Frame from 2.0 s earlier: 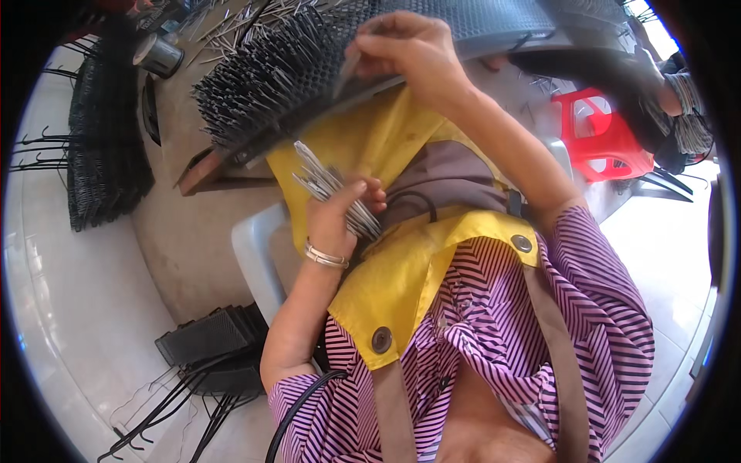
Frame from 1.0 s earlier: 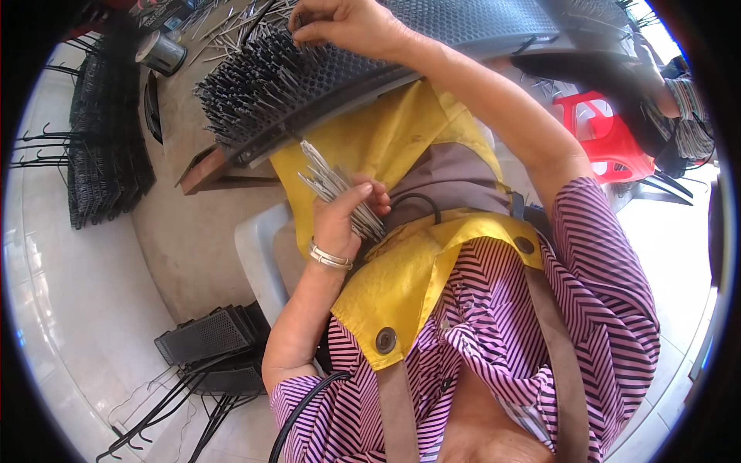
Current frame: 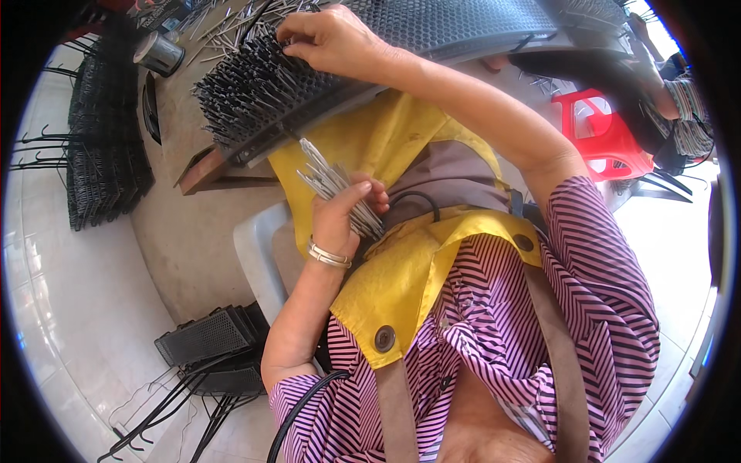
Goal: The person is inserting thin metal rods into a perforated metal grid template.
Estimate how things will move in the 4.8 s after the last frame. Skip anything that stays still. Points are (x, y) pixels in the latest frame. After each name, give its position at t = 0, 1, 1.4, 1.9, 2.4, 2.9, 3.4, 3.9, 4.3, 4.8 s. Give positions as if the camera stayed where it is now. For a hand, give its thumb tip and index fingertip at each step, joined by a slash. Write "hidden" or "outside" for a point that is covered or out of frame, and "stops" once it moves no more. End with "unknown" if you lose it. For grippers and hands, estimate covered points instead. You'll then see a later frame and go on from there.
large bundle of thin metal rods: (339, 193) (337, 192) (354, 183) (342, 188) stops
few thin metal rods: hidden hidden (373, 170) (365, 159) (352, 72) (322, 46) (294, 58) (299, 54) hidden hidden
right hand: (288, 51)/(282, 40) (328, 131)/(323, 110) (369, 154)/(371, 157) (365, 144)/(363, 141) (372, 35)/(367, 37) (333, 16)/(332, 15) (289, 48)/(292, 40) (295, 42)/(297, 37) (357, 179)/(356, 180) (366, 157)/(365, 160)

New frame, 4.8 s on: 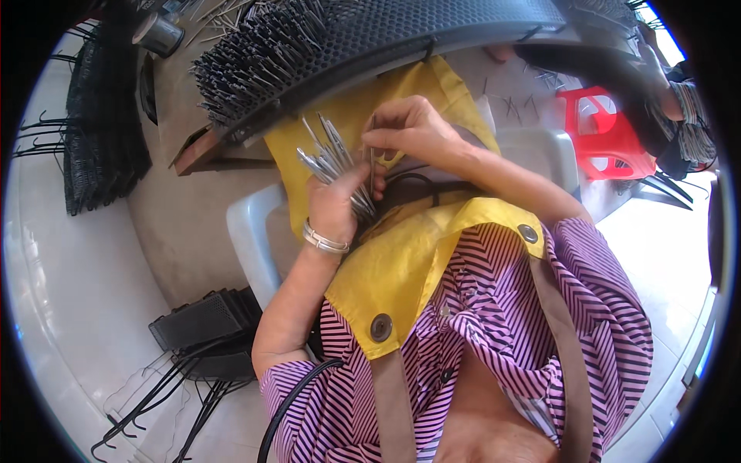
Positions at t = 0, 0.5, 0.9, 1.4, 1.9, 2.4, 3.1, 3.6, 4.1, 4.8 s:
few thin metal rods: (372, 160) (370, 100) (323, 34) (283, 43) (288, 39) (288, 41) hidden hidden hidden hidden
few thin metal rods: hidden hidden hidden hidden hidden hidden hidden (356, 122) (374, 150) (375, 132)
left hand: (364, 164)/(371, 159) (348, 160)/(354, 152) (352, 160)/(361, 153) stops
right hand: (368, 138)/(367, 140) (378, 73)/(375, 74) (331, 5)/(328, 0) (282, 36)/(278, 25) (297, 26)/(299, 15) (287, 36)/(280, 23) (295, 63)/(304, 43) (357, 136)/(362, 132) (363, 135)/(365, 129) (373, 108)/(370, 106)

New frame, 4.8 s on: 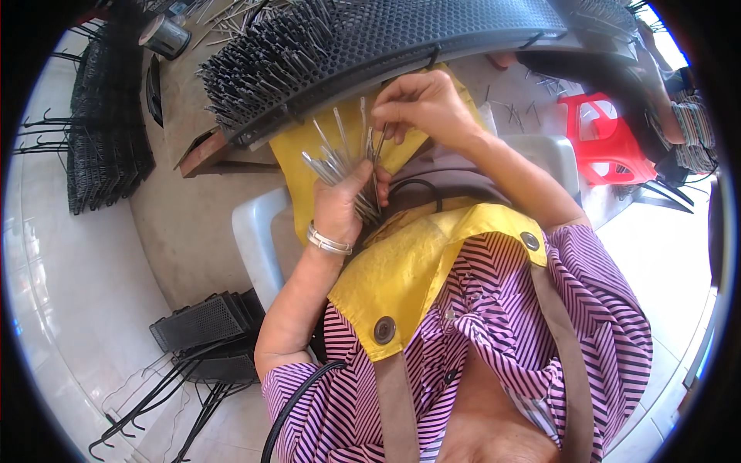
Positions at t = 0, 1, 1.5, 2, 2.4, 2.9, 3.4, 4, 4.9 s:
large bundle of thin metal rods: (346, 171) (347, 172) (346, 171) (346, 172) (346, 172) (347, 171) (345, 173) (346, 174) (333, 180)
few thin metal rods: (380, 139) (333, 46) (312, 53) (313, 56) hidden hidden hidden hidden hidden
thin metal rod: hidden (351, 133) (350, 132) (349, 132) (348, 131) (354, 136) (347, 33) (332, 34) hidden
right hand: (378, 116)/(375, 113) (353, 9)/(352, 10) (322, 23)/(326, 19) (313, 34)/(314, 28) (295, 65)/(294, 58) (349, 111)/(351, 115) (365, 1)/(368, 4) (332, 10)/(334, 6) (326, 75)/(339, 63)

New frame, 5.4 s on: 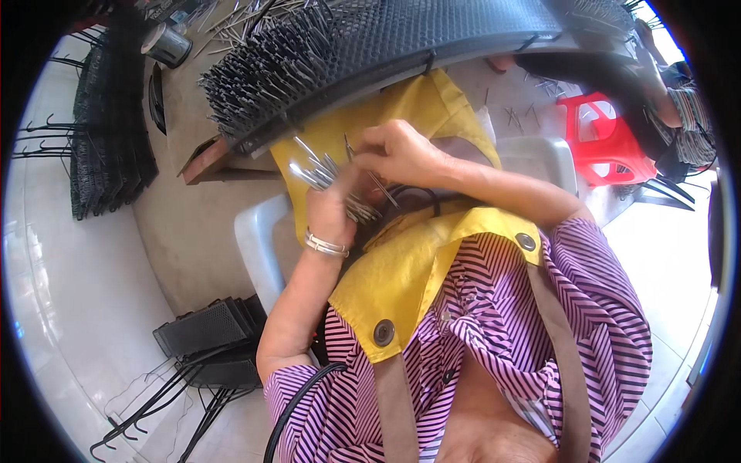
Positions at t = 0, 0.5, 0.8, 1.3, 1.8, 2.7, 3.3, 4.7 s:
thin metal rod: (372, 175) (401, 173) (384, 99) (336, 41) (319, 52) hidden hidden hidden
right hand: (360, 163)/(362, 156) (378, 155)/(385, 154) (382, 67)/(380, 66) (338, 32)/(342, 10) (325, 57)/(310, 38) (316, 56)/(304, 38) (322, 56)/(312, 38) (335, 59)/(334, 41)

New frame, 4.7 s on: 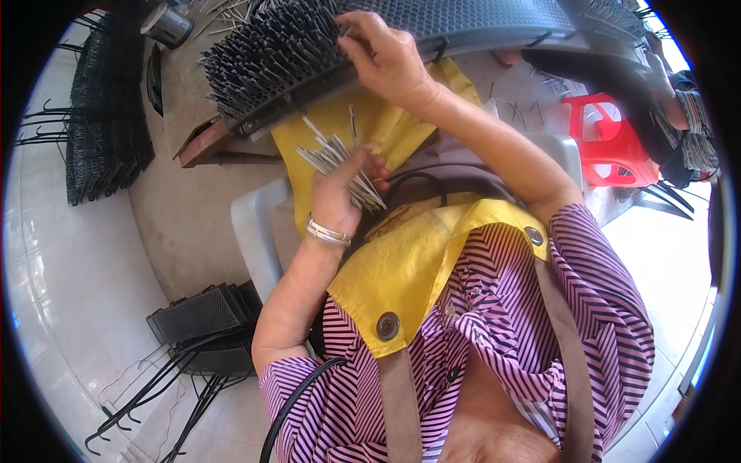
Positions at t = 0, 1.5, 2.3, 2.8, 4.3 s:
thin metal rod: (353, 127) (352, 126) (353, 126) (353, 124) (368, 131)
right hand: (343, 40)/(344, 22) (349, 39)/(348, 24) (350, 41)/(349, 22) (351, 39)/(349, 22) (359, 103)/(361, 102)

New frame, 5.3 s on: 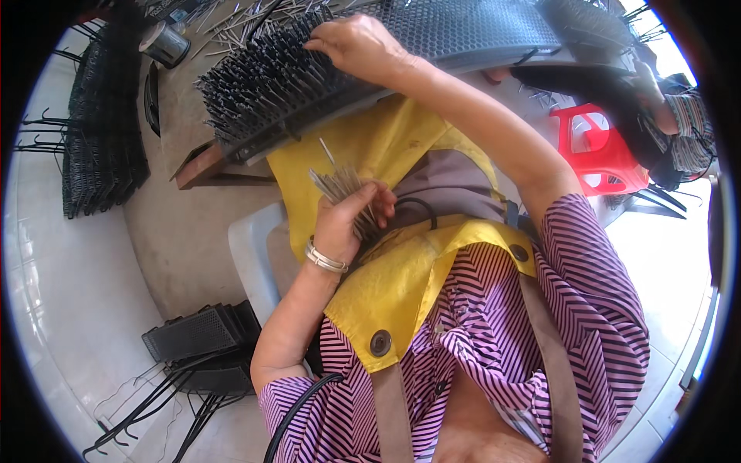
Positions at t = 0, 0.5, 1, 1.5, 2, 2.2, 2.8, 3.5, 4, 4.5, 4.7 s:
large bundle of thin metal rods: (346, 199) (344, 198) (338, 201) (336, 199) (336, 198) (337, 199) (332, 196) (375, 144) (377, 170) (359, 154) (346, 154)
thin metal rod: hidden hidden (356, 151) (347, 26) (329, 29) (316, 43) hidden hidden hidden hidden hidden
thin metal rod: hidden hidden hidden hidden hidden hidden hidden (386, 12) (361, 18) hidden hidden
left hand: (368, 186)/(380, 187) (367, 183)/(381, 180) (359, 179)/(375, 176) (353, 177)/(368, 178) (350, 176)/(368, 179) (351, 177)/(369, 180) (353, 178)/(373, 179) (398, 133)/(417, 138) (401, 161)/(411, 168) (387, 137)/(390, 152) (372, 136)/(368, 170)
right hand: (309, 45)/(313, 35) (353, 165)/(351, 158) (347, 139)/(355, 137) (358, 7)/(365, 11) (332, 19)/(339, 13) (316, 34)/(319, 29) (336, 133)/(344, 132) outside (364, 7)/outside (467, 9)/outside (535, 34)/(548, 34)

